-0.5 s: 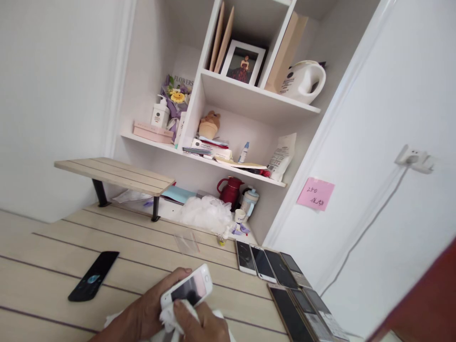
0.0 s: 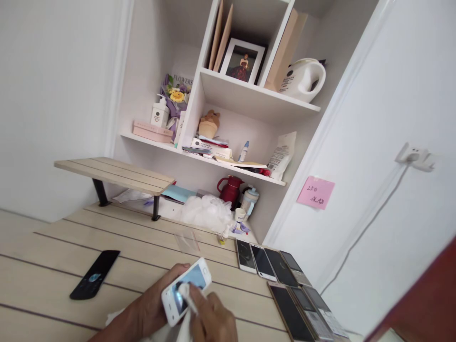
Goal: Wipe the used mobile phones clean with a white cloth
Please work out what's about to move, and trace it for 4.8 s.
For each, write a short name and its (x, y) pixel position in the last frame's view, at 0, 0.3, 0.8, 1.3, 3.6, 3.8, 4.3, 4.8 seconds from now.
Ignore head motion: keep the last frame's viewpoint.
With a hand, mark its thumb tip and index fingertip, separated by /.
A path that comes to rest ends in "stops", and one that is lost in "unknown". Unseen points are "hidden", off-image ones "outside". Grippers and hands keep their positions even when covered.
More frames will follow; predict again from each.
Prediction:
small white smartphone: (186, 290) (187, 284) (186, 283) hidden (189, 284) (189, 289) (190, 290) (193, 297)
white cleaning cloth: (184, 327) (175, 321) (173, 326) (176, 329) hidden (185, 331) (194, 321) (201, 323)
right hand: (200, 310)/(190, 289) (194, 315)/(185, 292) (188, 320)/(180, 297) (187, 318)/(186, 291) unknown

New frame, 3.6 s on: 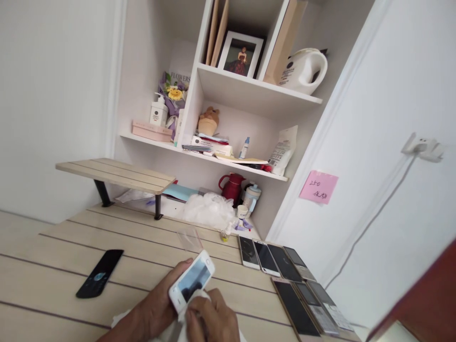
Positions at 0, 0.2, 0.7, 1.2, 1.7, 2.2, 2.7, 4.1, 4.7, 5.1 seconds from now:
small white smartphone: (192, 281) (192, 286) (193, 287) (196, 294) (194, 302) (195, 293) (193, 286) (195, 305) stops
white cleaning cloth: hidden (189, 327) (198, 316) (205, 318) (199, 322) (202, 321) (203, 319) (205, 326) stops
left hand: (193, 260)/(200, 283) (195, 264)/(204, 281) (196, 265)/(205, 278) (204, 276)/(210, 293) (205, 281)/(207, 304) (200, 270)/(207, 288) (195, 261)/(209, 273) (206, 279)/(210, 299) (207, 283)/(208, 299) (207, 282)/(209, 306)

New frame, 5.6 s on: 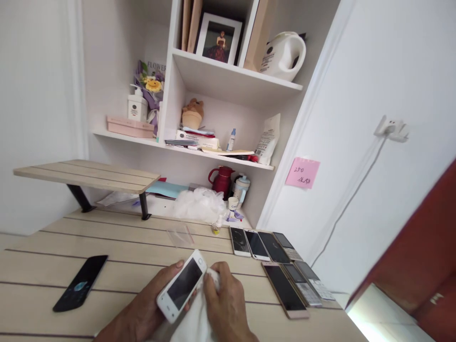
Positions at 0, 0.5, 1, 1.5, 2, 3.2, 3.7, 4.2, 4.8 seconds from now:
small white smartphone: (182, 285) (182, 285) (182, 282) (188, 279) (191, 279) (182, 271) (184, 278) (188, 282) (194, 296)
white cleaning cloth: (195, 320) (191, 325) (181, 327) (220, 316) (221, 317) (182, 322) (190, 322) (196, 321) (202, 323)
left hand: (184, 262)/(194, 277) (185, 261)/(192, 274) (183, 260)/(188, 274) (187, 264)/(186, 282) (192, 266)/(185, 283) (181, 257)/(184, 267) (184, 264)/(187, 268) (188, 263)/(194, 279) (206, 280)/(204, 299)
right hand: (211, 274)/(210, 278) (202, 285)/(199, 281) (190, 299)/(188, 292) (182, 307)/(179, 303) (184, 306)/(182, 297) (191, 303)/(184, 292) (207, 283)/(200, 276) (212, 277)/(207, 270) (214, 273)/(210, 270)

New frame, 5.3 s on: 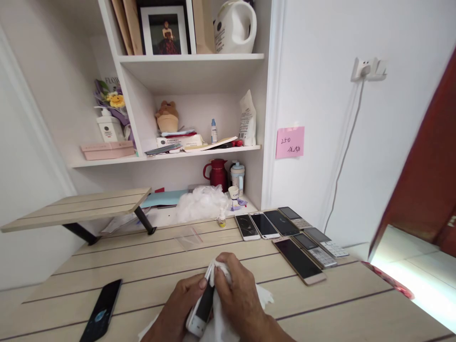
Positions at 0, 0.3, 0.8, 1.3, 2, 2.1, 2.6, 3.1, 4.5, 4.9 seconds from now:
small white smartphone: (202, 300) (203, 302) (202, 301) (201, 296) (203, 286) (200, 285) (192, 280) (196, 287) (204, 300) (206, 300)
white cleaning cloth: (219, 320) (218, 321) (217, 324) (213, 328) (241, 298) (242, 298) (245, 299) (215, 324) (222, 322) (222, 322)
left hand: (209, 279)/(212, 299) (209, 280)/(214, 299) (207, 277)/(212, 294) (200, 272)/(207, 283) (196, 279)/(196, 279) (196, 270)/(197, 285) (191, 262)/(196, 280) (194, 268)/(202, 272) (210, 278)/(210, 302) (212, 279)/(212, 306)
right hand: (222, 269)/(216, 266) (220, 273)/(214, 267) (218, 276)/(210, 272) (211, 288)/(204, 282) (199, 321)/(190, 324) (200, 325)/(190, 328) (202, 315)/(193, 311) (220, 277)/(213, 273) (223, 268)/(219, 268) (223, 267)/(220, 267)

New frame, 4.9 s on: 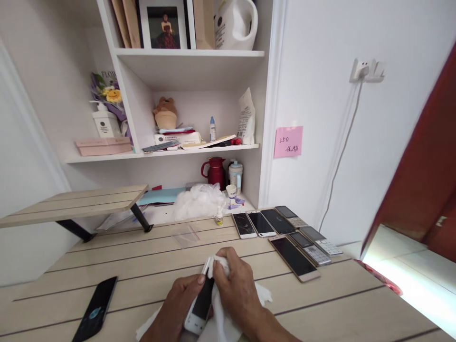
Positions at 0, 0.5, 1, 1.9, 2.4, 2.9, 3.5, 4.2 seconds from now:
small white smartphone: (202, 297) (199, 299) (198, 299) (197, 287) (197, 295) (195, 292) (190, 281) (194, 287)
white cleaning cloth: (218, 318) (217, 322) (214, 326) (244, 299) (216, 325) (214, 325) (243, 297) (217, 315)
left hand: (209, 276)/(208, 303) (201, 281)/(199, 281) (203, 288)/(202, 280) (193, 282)/(196, 276) (197, 276)/(202, 280) (195, 268)/(201, 274) (189, 263)/(192, 282) (200, 269)/(203, 265)
right hand: (220, 264)/(216, 264) (215, 272)/(209, 269) (211, 279)/(204, 275) (200, 300)/(194, 298) (214, 274)/(208, 271) (211, 278)/(205, 273) (199, 306)/(191, 301) (218, 257)/(215, 261)

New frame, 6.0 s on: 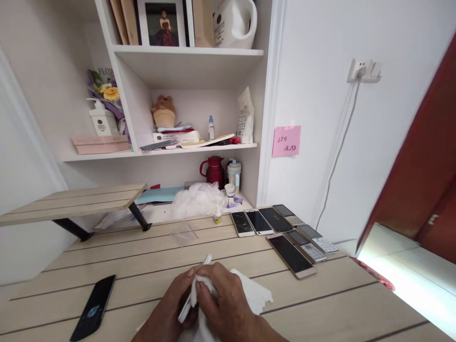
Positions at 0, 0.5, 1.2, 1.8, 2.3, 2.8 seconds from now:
white cleaning cloth: (208, 317) (216, 312) (217, 313) (217, 315) (214, 317) (236, 302)
left hand: (196, 275)/(202, 288) (201, 286)/(209, 305) (194, 275)/(204, 313) (194, 273)/(203, 319) (195, 272)/(202, 318) (194, 270)/(199, 300)
right hand: (205, 285)/(196, 277) (213, 259)/(211, 263) (214, 262)/(209, 266) (215, 259)/(207, 268) (214, 266)/(207, 263) (192, 305)/(190, 309)

